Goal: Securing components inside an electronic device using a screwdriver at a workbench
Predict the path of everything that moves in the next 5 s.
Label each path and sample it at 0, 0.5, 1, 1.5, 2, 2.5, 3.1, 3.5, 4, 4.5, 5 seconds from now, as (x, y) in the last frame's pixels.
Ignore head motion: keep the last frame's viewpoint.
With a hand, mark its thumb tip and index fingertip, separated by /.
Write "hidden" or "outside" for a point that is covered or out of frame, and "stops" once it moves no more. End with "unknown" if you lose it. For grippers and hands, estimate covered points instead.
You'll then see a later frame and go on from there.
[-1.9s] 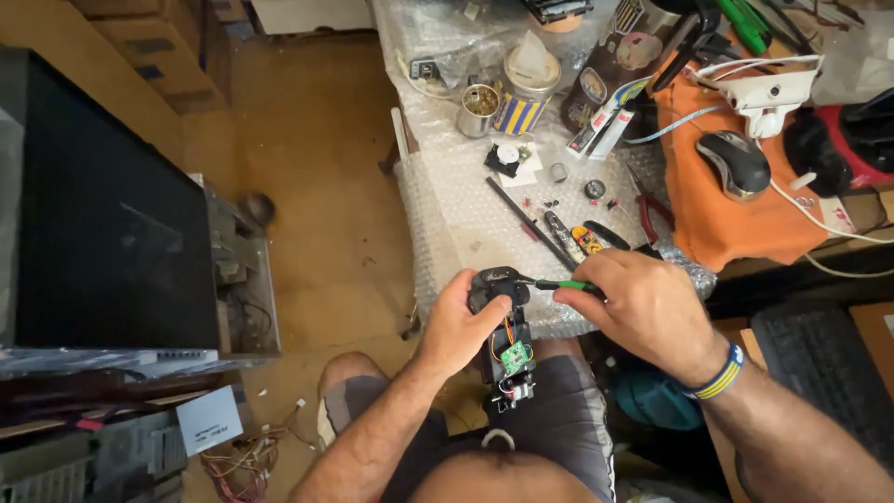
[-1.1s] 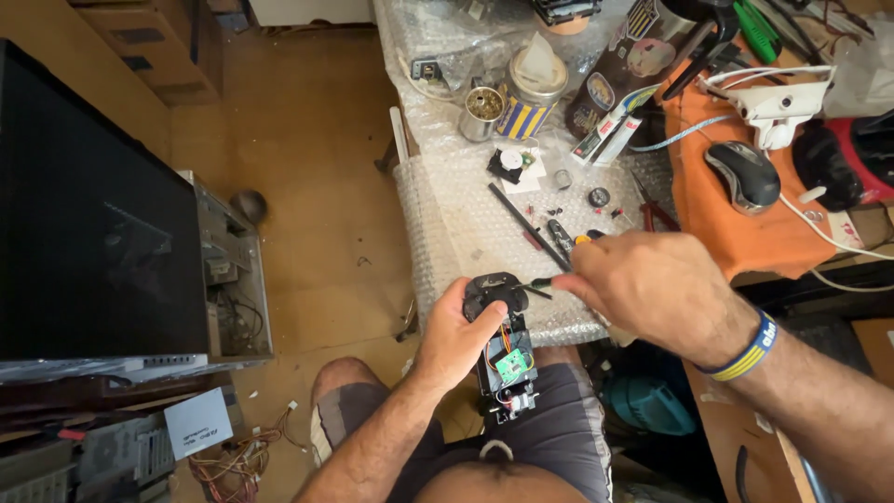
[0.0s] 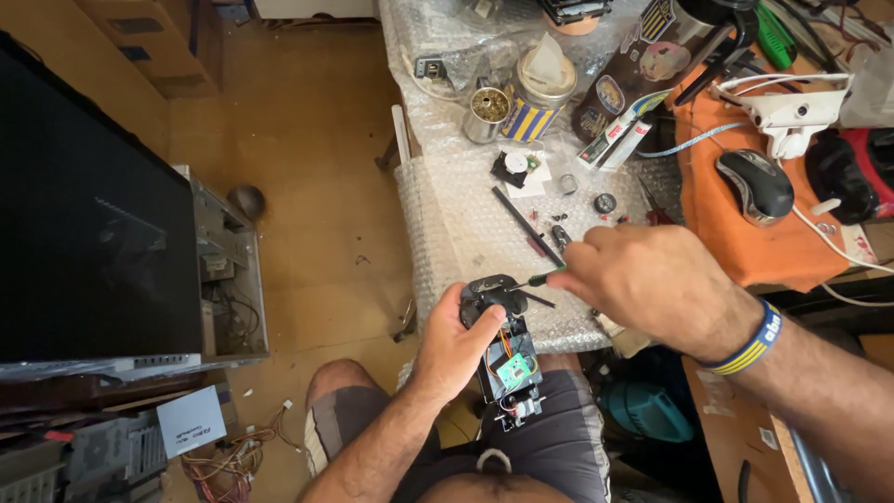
black toy car chassis with circuit board: (506, 349) (506, 349) (506, 347) (506, 345) (507, 344) (502, 346) (501, 347) (499, 343) (497, 327) stops
green-handled screwdriver: (550, 277) (549, 275) (538, 272) (537, 270) (566, 252) (550, 280) (543, 272) (555, 261) (571, 256) (533, 315) (528, 314)
small dark plastic motor cover: (494, 300) (495, 300) (494, 299) (493, 296) (493, 295) (489, 298) (485, 299) (482, 296) (473, 288) stops
left hand: (500, 309)/(496, 296) (498, 308)/(493, 299) (498, 305)/(493, 292) (497, 302)/(492, 289) (498, 300)/(492, 287) (494, 304)/(484, 297) (496, 305)/(486, 294) (495, 305)/(488, 294) (480, 299)/(471, 279) (484, 292)/(478, 287) (492, 289)/(481, 295)
right hand: (550, 283)/(597, 272) (547, 290)/(580, 277) (584, 266)/(545, 265) (571, 265)/(548, 263) (580, 260)/(581, 240) (549, 289)/(554, 279) (544, 293)/(505, 248) (562, 273)/(552, 253) (582, 270)/(578, 251) (538, 325)/(532, 306) (524, 324)/(525, 307)

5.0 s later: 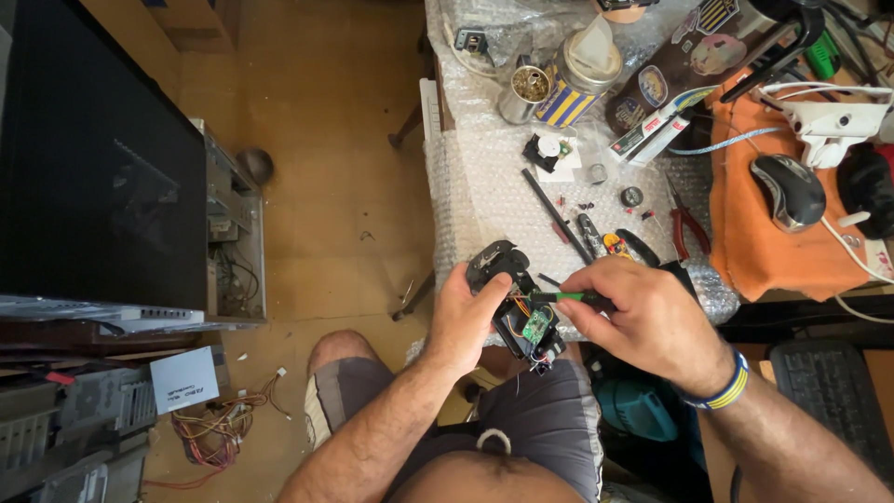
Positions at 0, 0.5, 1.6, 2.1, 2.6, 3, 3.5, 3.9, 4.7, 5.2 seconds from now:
green-handled screwdriver: (562, 296) (550, 299) (546, 293) (540, 292) (545, 290) (539, 290) (598, 252) (571, 293) (560, 291) (587, 240)
left hand: (523, 269)/(508, 275) (517, 272)/(506, 275) (518, 270)/(506, 277) (512, 271)/(503, 277) (515, 272)/(504, 276) (512, 269)/(502, 273) (502, 272)/(497, 266) (518, 267)/(504, 272) (517, 268)/(504, 274) (507, 271)/(497, 266)
right hand: (557, 305)/(559, 289) (556, 302)/(567, 303) (551, 297)/(578, 287) (547, 296)/(554, 293) (543, 298)/(551, 278) (560, 289)/(551, 292) (616, 266)/(628, 253) (589, 304)/(583, 291) (580, 298)/(576, 289) (591, 252)/(603, 246)

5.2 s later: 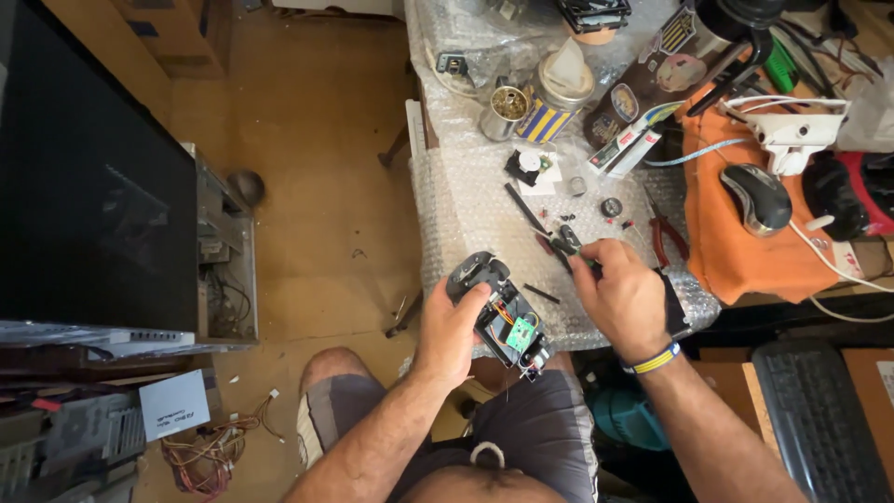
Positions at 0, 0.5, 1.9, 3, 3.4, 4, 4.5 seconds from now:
green-handled screwdriver: (570, 250) hidden (582, 275) (571, 309) (550, 309) (555, 303) (550, 298)
small dark plastic motor cover: (482, 277) (481, 278) (484, 281) (496, 287) (495, 290) (492, 284) (491, 282)
left hand: (493, 282)/(484, 278) (491, 283)/(481, 277) (495, 287)/(483, 282) (505, 298)/(488, 293) (506, 300)/(490, 298) (496, 293)/(488, 289) (495, 292)/(489, 288)
right hand: (574, 262)/(586, 255) (559, 280)/(533, 246) (582, 286)/(564, 265) (572, 310)/(589, 308) (565, 319)/(566, 320) (554, 329)/(579, 300) (551, 305)/(594, 301)

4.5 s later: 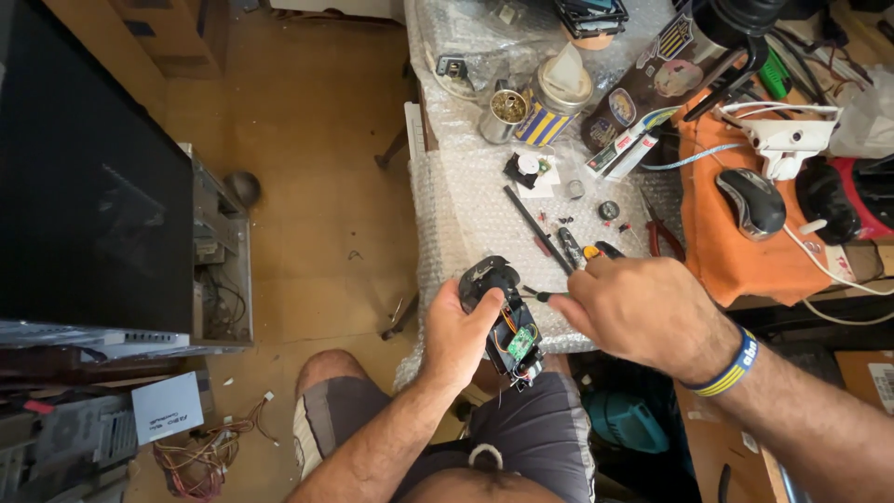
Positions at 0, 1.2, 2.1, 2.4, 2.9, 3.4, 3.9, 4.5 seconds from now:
black toy car chassis with circuit board: (508, 324) (507, 322) (491, 327) (499, 323) (511, 320) (494, 321) (531, 319) (512, 321)
green-handled screwdriver: (552, 298) (571, 284) (504, 308) (509, 301) (509, 304) (503, 306) (565, 239) (540, 227)
small dark plastic motor cover: (493, 282) (489, 280) hidden hidden hidden hidden (523, 273) (501, 278)
left hand: (497, 292)/(490, 288) (494, 289)/(488, 282) (476, 298)/(460, 282) (486, 286)/(469, 268) unknown
right hand: (553, 304)/(595, 301) (585, 295)/(581, 280) (513, 315)/(506, 298) (520, 312)/(522, 290) (519, 315)/(525, 286) (513, 316)/(520, 288) (560, 251)/(568, 237) (534, 235)/(534, 220)

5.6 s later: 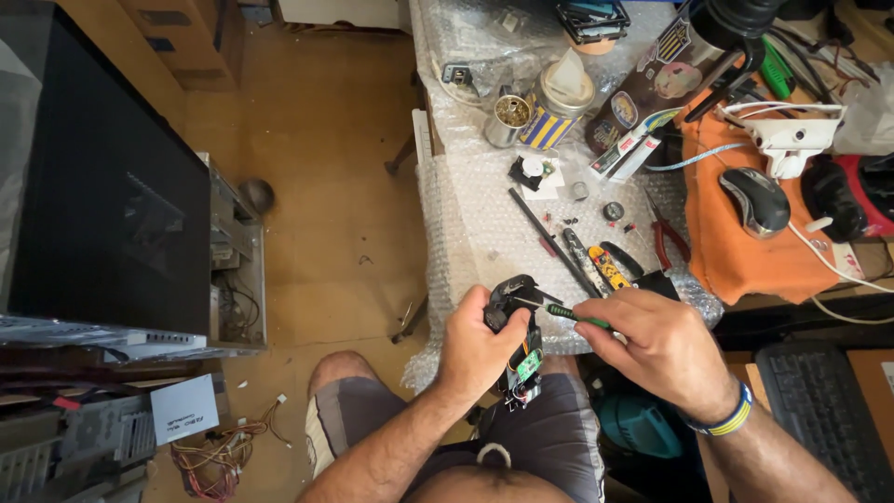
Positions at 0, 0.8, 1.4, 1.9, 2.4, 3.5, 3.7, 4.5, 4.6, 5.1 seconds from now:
black toy car chassis with circuit board: (521, 347) (518, 351) (514, 352) (516, 353) (516, 352) (516, 351) (515, 350) (501, 348) (500, 349) (509, 437)
green-handled screwdriver: (570, 314) (577, 320) (562, 314) (560, 310) (564, 309) (560, 308) (580, 303) (549, 270) (550, 269) (559, 277)
small dark plastic motor cover: hidden hidden hidden hidden hidden hidden hidden (488, 301) (488, 303) (508, 389)
left hand: (524, 313)/(500, 324) (529, 318)/(506, 324) (527, 317)/(503, 325) (525, 317)/(504, 318) (527, 320)/(505, 319) (526, 318)/(500, 319) (526, 317)/(499, 319) (493, 309)/(484, 295) (496, 311)/(488, 297) (511, 389)/(506, 370)
right hand: (580, 328)/(579, 313) (577, 334)/(590, 320) (564, 326)/(603, 321) (569, 322)/(589, 319) (566, 320)/(587, 315) (573, 321)/(576, 308) (587, 313)/(590, 300) (551, 278)/(552, 264) (550, 277)/(553, 263) (527, 421)/(517, 368)

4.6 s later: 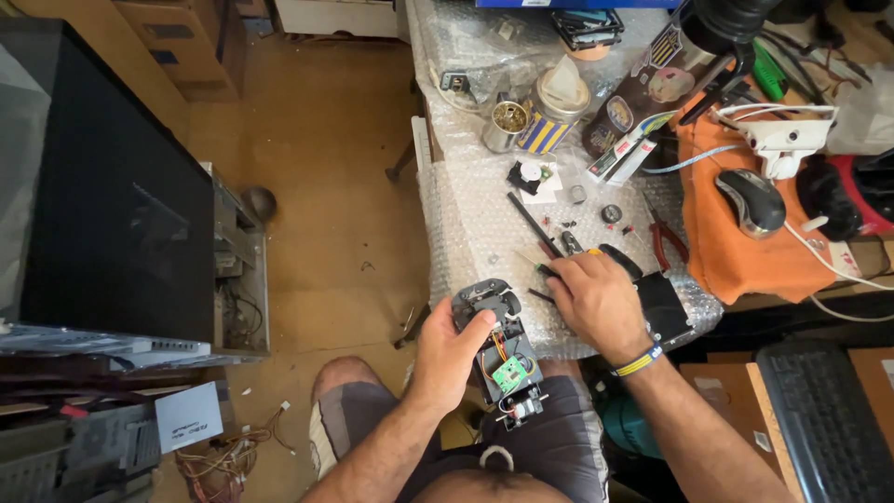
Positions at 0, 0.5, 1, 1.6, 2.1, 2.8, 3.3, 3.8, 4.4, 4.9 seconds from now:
black toy car chassis with circuit board: (500, 352) (510, 438) (524, 453) (518, 450) (523, 457) (534, 461) (536, 462) (537, 465) stops
small dark plastic motor cover: (487, 306) (508, 391) (531, 413) (572, 394) (558, 342) (569, 343) stops
left hand: (496, 314)/(487, 300) (511, 391)/(506, 373) (525, 434)/(511, 405) (511, 429)/(512, 389) (510, 438)/(511, 391) (528, 449)/(519, 399) (530, 451)/(523, 403) (531, 450)/(522, 405) (532, 457)/(522, 402) (537, 464)/(523, 410)
right hand: (549, 280)/(551, 266) (527, 422)/(516, 370) (541, 433)/(534, 385) (579, 416)/(579, 364) (563, 361)/(564, 330) (574, 432)/(558, 412) (579, 426)/(562, 414) (576, 436)/(564, 424) (580, 428)/(562, 404) (579, 437)/(567, 412)

